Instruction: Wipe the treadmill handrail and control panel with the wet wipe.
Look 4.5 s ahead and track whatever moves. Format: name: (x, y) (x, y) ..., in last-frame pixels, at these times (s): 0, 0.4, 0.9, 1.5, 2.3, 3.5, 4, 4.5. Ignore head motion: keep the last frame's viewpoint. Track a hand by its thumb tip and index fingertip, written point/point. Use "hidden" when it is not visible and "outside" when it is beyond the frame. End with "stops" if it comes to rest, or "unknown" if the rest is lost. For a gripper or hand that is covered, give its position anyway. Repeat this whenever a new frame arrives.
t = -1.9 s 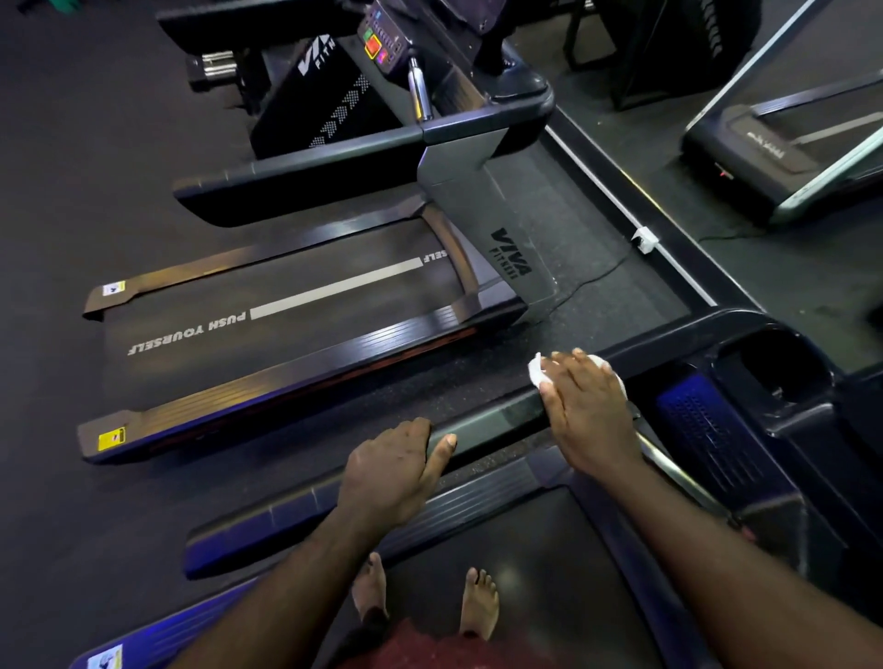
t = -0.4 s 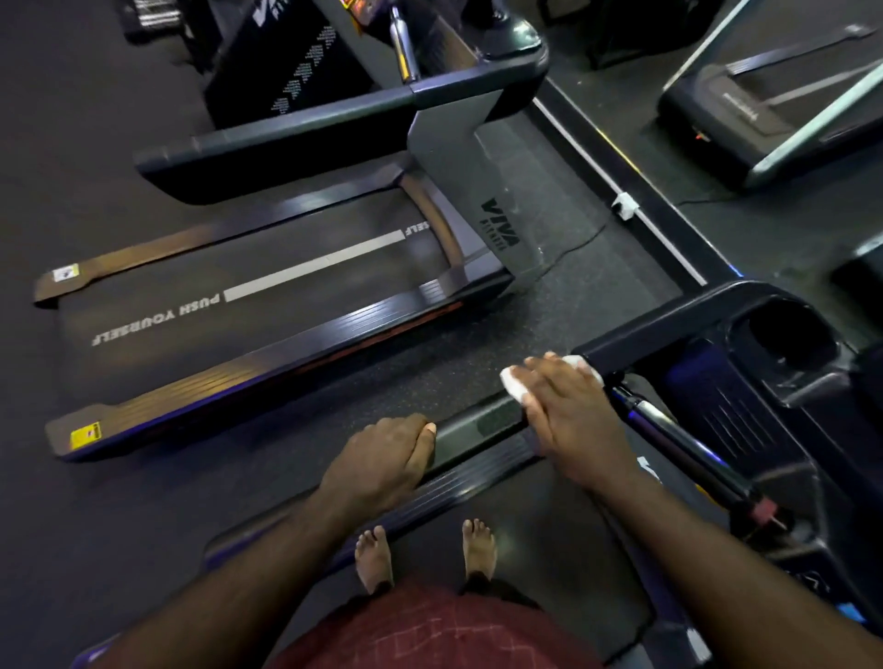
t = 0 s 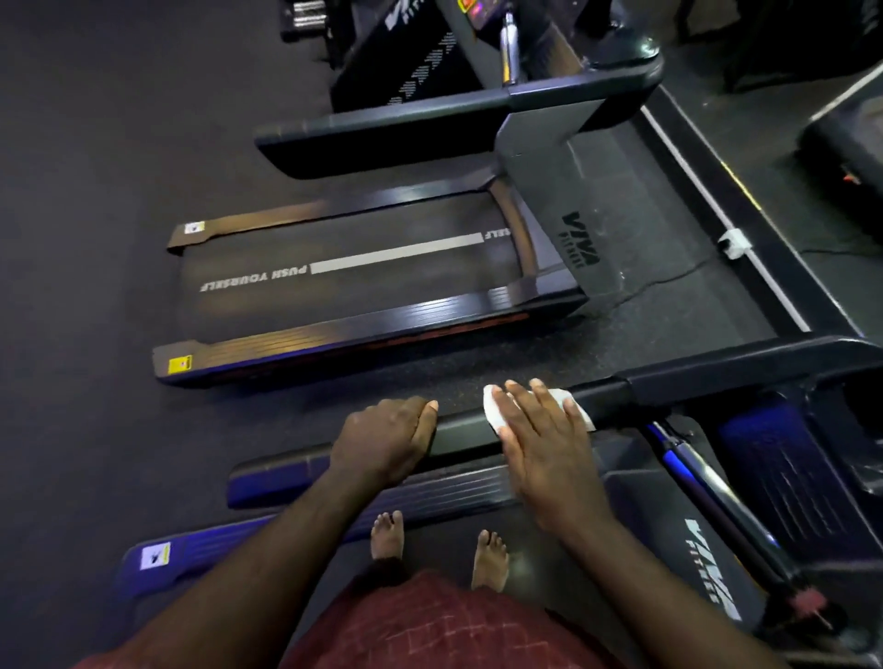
white wet wipe: (533, 408) (473, 427) (430, 436) (329, 462) (384, 445) (352, 445) stops
left hand: (432, 403)/(419, 427) (373, 437)/(360, 447) (287, 444)/(296, 458) (252, 440)/(279, 448) (231, 439)/(273, 445) (212, 440)/(265, 454) (218, 406)/(271, 452) (264, 383)/(305, 446)
right hand: (510, 431)/(502, 390) (445, 468)/(447, 411) (386, 486)/(414, 417) (283, 515)/(316, 443) (324, 485)/(376, 424) (338, 428)/(369, 456) (329, 435)/(343, 445) (320, 425)/(363, 458)

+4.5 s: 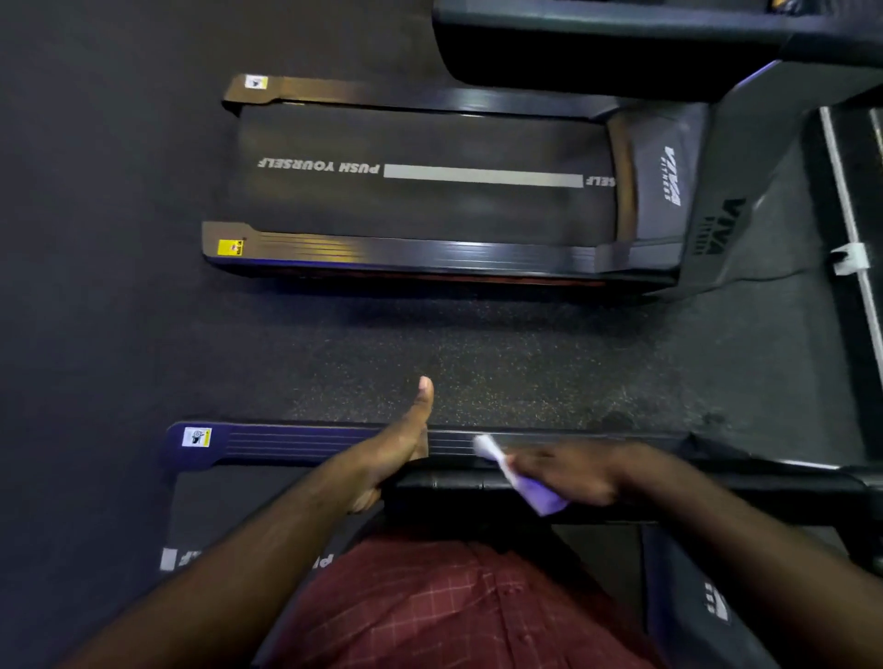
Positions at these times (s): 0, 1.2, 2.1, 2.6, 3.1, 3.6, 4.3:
white wet wipe: (521, 480) (693, 482) (748, 486) (821, 538) (826, 519) (776, 515) (637, 535)
left hand: (431, 379)/(435, 437) (645, 488)/(576, 461) (733, 486)/(668, 483) (756, 505)/(685, 512) (759, 513)/(659, 493) (755, 512)/(659, 506) (752, 508)/(663, 482)
right hand: (498, 451)/(523, 486) (688, 464)/(693, 491) (759, 462)/(736, 472) (821, 531)/(790, 497) (809, 524)/(813, 518) (767, 519)/(763, 511) (628, 539)/(633, 512)

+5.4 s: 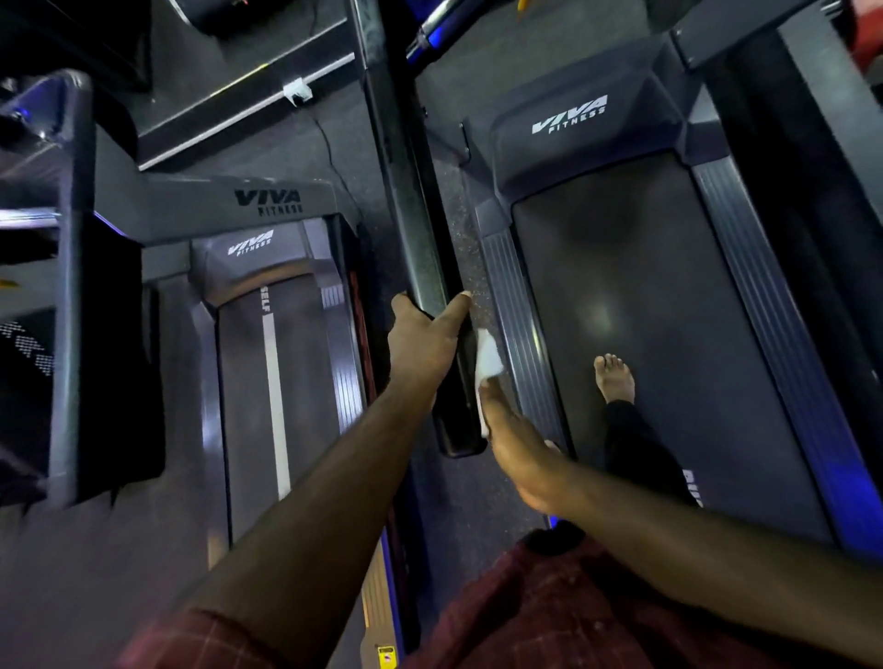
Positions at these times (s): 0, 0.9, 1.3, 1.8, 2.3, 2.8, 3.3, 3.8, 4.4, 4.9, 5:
white wet wipe: (486, 366) (494, 408) (494, 366) (470, 253) (442, 147) (436, 140) (570, 93) outside outside outside outside
left hand: (463, 296)/(424, 300) (458, 292)/(424, 299) (457, 291)/(426, 300) (442, 222)/(406, 247) (424, 145)/(385, 167) (422, 134)/(388, 152) (508, 36)/(477, 47) outside outside outside outside
right hand: (486, 380)/(478, 366) (491, 393)/(457, 396) (517, 329)/(467, 358) (491, 198)/(438, 251) (457, 92)/(412, 148) (417, 105)/(413, 137) (590, 51)/(561, 77) outside outside outside outside

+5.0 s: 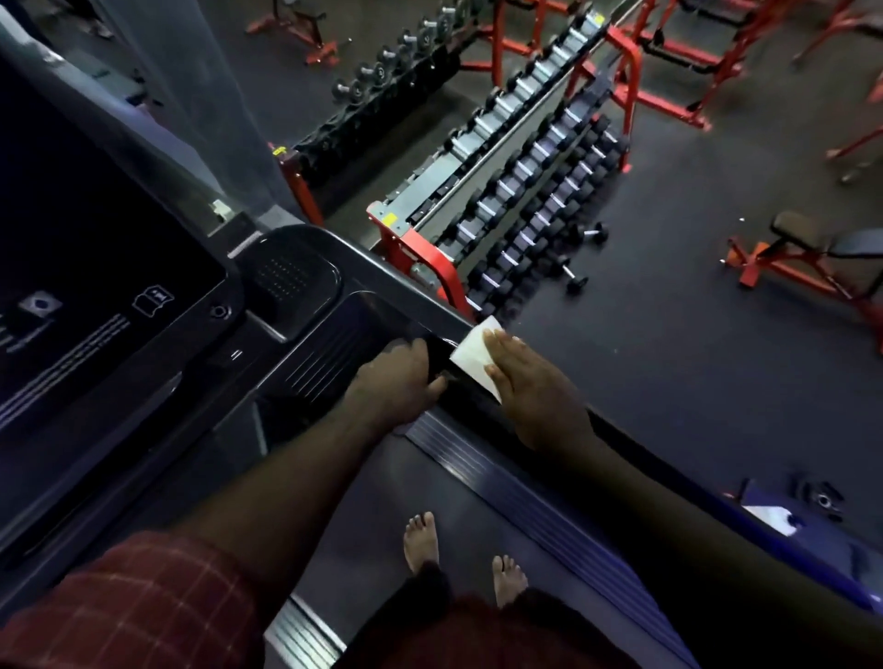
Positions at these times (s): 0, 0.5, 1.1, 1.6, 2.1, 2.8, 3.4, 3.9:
white wet wipe: (479, 355) (486, 346) (487, 349) (554, 392) (602, 423) (678, 480) (777, 553) (791, 544)
left hand: (449, 378)/(419, 359) (453, 368)/(421, 355) (456, 371)/(423, 361) (470, 370)/(463, 317) (469, 372)/(468, 323) (564, 405)/(560, 373) (578, 414)/(566, 384) (603, 414)/(584, 390)
right hand: (493, 370)/(491, 336) (497, 355)/(499, 328) (475, 386)/(501, 332) (526, 438)/(570, 380) (570, 475)/(620, 411) (620, 470)/(694, 455) (733, 517)/(773, 510) (754, 524)/(770, 497)

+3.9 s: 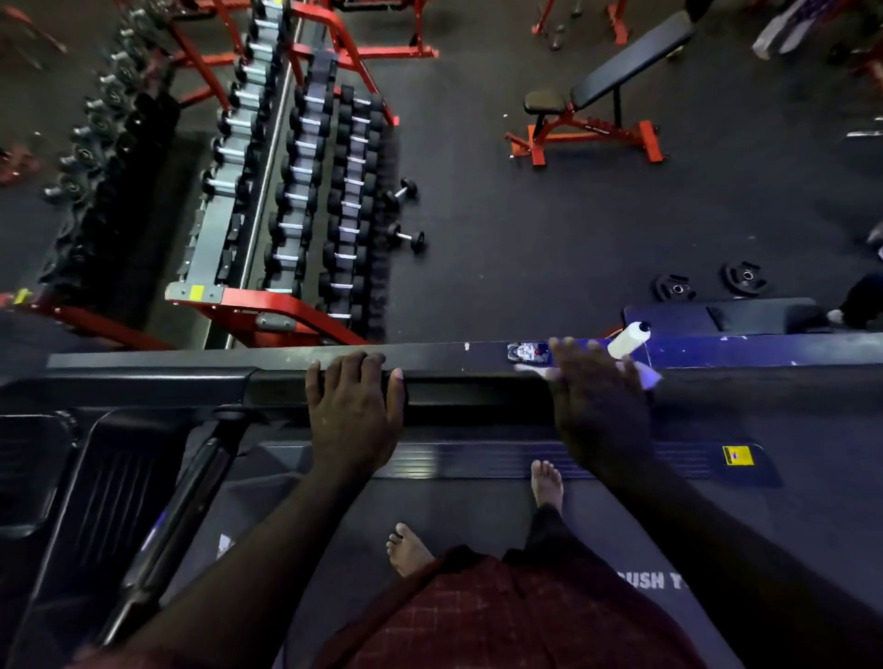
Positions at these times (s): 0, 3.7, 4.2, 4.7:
white wet wipe: (586, 372) (353, 375) (287, 381) (294, 397)
right hand: (556, 376)/(560, 346) (360, 376)/(356, 404) (298, 391)/(253, 377) (329, 403)/(276, 414)

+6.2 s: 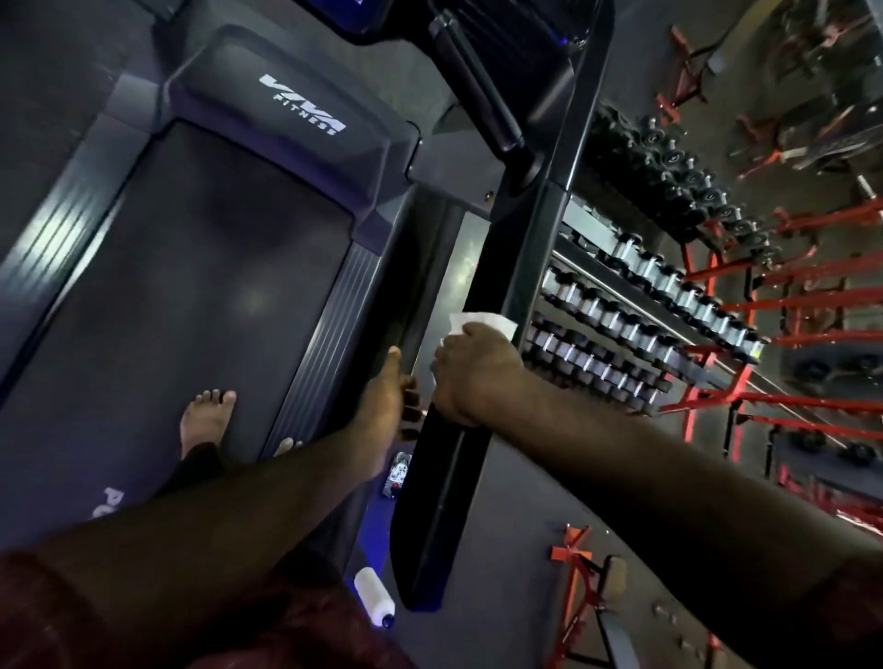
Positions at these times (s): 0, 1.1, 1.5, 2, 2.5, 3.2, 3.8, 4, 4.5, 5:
white wet wipe: (481, 327) (429, 444) (409, 481) (432, 495) (458, 511) (417, 577) (460, 486) (486, 427) (519, 320) (539, 271)
left hand: (395, 351)/(426, 390) (329, 437)/(359, 474) (334, 414)/(367, 452) (363, 390)/(392, 425) (513, 445)/(473, 444) (495, 453)/(492, 365) (534, 374)/(507, 311) (540, 325)/(510, 297) (540, 313)/(499, 273) (537, 312)/(496, 265)
right hand: (439, 383)/(441, 364) (401, 506)/(416, 476) (398, 562)/(397, 535) unknown

